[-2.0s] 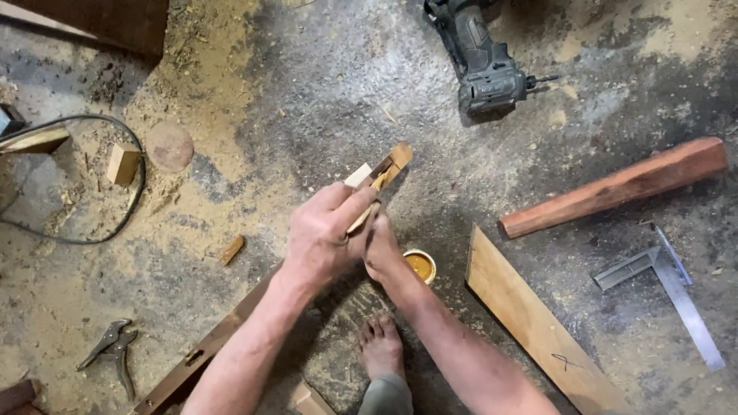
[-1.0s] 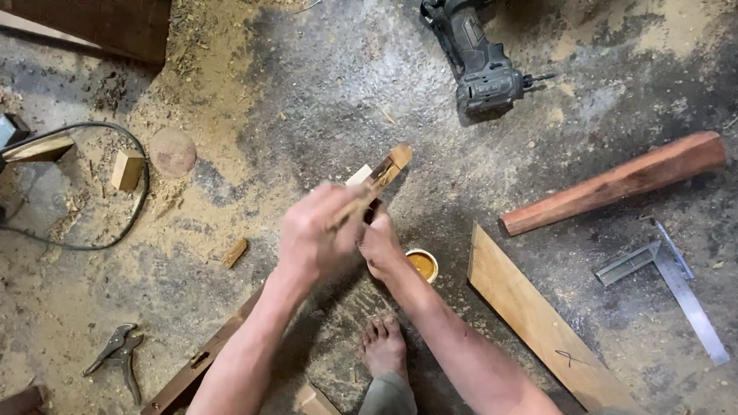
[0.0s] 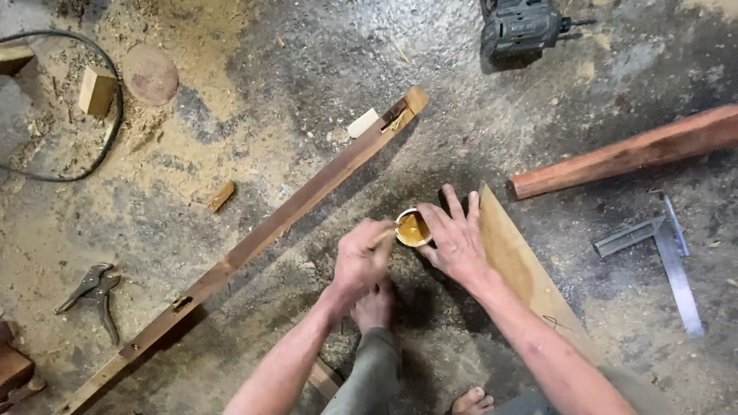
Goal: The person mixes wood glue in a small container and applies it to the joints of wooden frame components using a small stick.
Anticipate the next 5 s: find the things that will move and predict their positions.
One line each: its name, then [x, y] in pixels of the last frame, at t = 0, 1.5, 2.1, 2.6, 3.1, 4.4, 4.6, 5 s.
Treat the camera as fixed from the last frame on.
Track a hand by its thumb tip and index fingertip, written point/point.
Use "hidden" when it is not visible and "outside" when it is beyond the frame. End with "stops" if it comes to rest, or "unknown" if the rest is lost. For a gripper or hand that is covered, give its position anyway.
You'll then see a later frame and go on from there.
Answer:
small flat wooden glue stick: [383, 237] [389, 238] [395, 236] [440, 248] [460, 238] [470, 241] [456, 270] [449, 284]
left hand: [396, 234]/[398, 228] [374, 259]/[374, 242] [375, 253]/[381, 241] [432, 267]/[430, 253] [450, 258]/[454, 240] [457, 284]/[461, 255] [442, 300]/[448, 272] [444, 304]/[449, 277]
right hand: [421, 248]/[418, 207] [476, 264]/[517, 218] stops

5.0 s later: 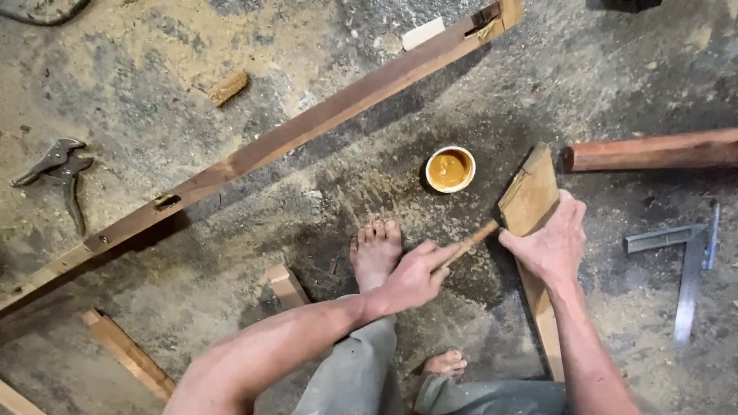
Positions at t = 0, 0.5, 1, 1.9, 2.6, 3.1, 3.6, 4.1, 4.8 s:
small flat wooden glue stick: [465, 247] [512, 218] [446, 199] [404, 175] [408, 188] [407, 192] [485, 195] [488, 204] [534, 188]
left hand: [453, 266]/[467, 240] [502, 250]/[508, 214] [408, 185]/[427, 191] [391, 175]/[393, 167] [390, 189]/[399, 187] [399, 197]/[405, 209] [471, 212]/[480, 193] [482, 235]/[486, 209] [533, 219]/[529, 191]
right hand: [503, 238]/[558, 191] [499, 238]/[554, 193] [495, 235]/[563, 191] [423, 190]/[465, 146] [454, 240]/[508, 193] [496, 239]/[553, 210] [500, 246]/[555, 215] [502, 248]/[556, 217] [519, 238]/[554, 217]

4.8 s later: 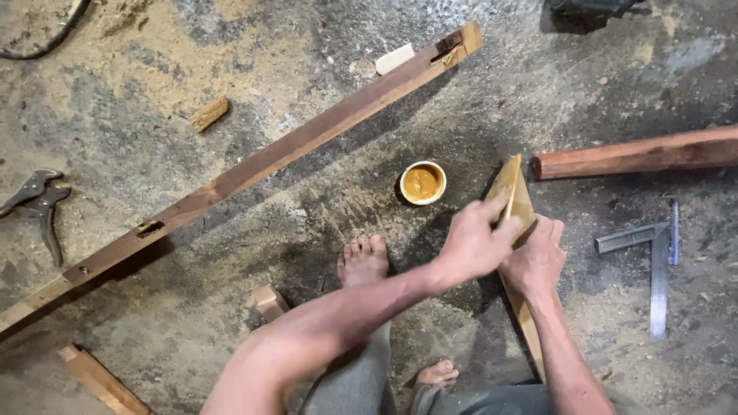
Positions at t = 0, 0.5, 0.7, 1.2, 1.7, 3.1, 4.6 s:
small flat wooden glue stick: [510, 196] [494, 195] [485, 214] [487, 212] [494, 204] [465, 268] [400, 192]
left hand: [510, 225]/[506, 199] [494, 219]/[495, 194] [478, 244]/[478, 218] [479, 257]/[482, 221] [490, 245]/[491, 210] [458, 285]/[471, 258] [394, 202]/[392, 203]
right hand: [501, 245]/[532, 222] [486, 250]/[534, 221] [487, 254]/[535, 220] [492, 251]/[534, 222] [491, 250]/[533, 223] [485, 247]/[529, 221] [402, 198]/[437, 163]

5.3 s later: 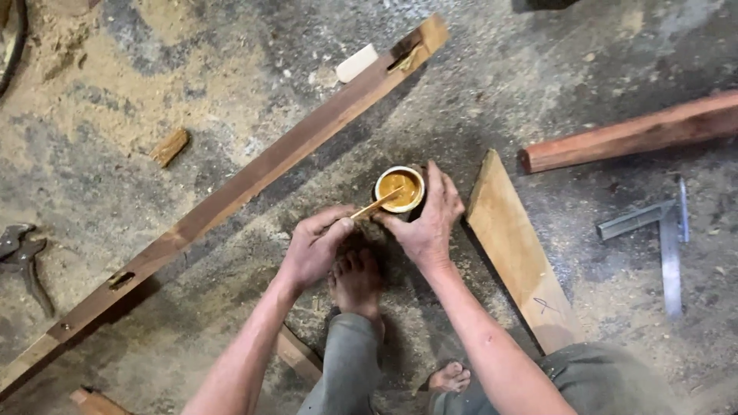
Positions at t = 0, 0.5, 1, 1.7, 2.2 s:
small flat wooden glue stick: [372, 207] [372, 209] [378, 210] [408, 223] [484, 97]
light wooden plank with angled end: [522, 258] [519, 257] [518, 260] [579, 294] [579, 294]
left hand: [351, 221]/[360, 210] [353, 232]/[361, 215] [359, 228]/[364, 218] [375, 242]/[372, 253] [383, 174]/[394, 162]
right hand: [375, 220]/[432, 163] [471, 253]/[537, 199] [471, 257]/[534, 200] [402, 250]/[399, 238] [483, 115]/[487, 103]

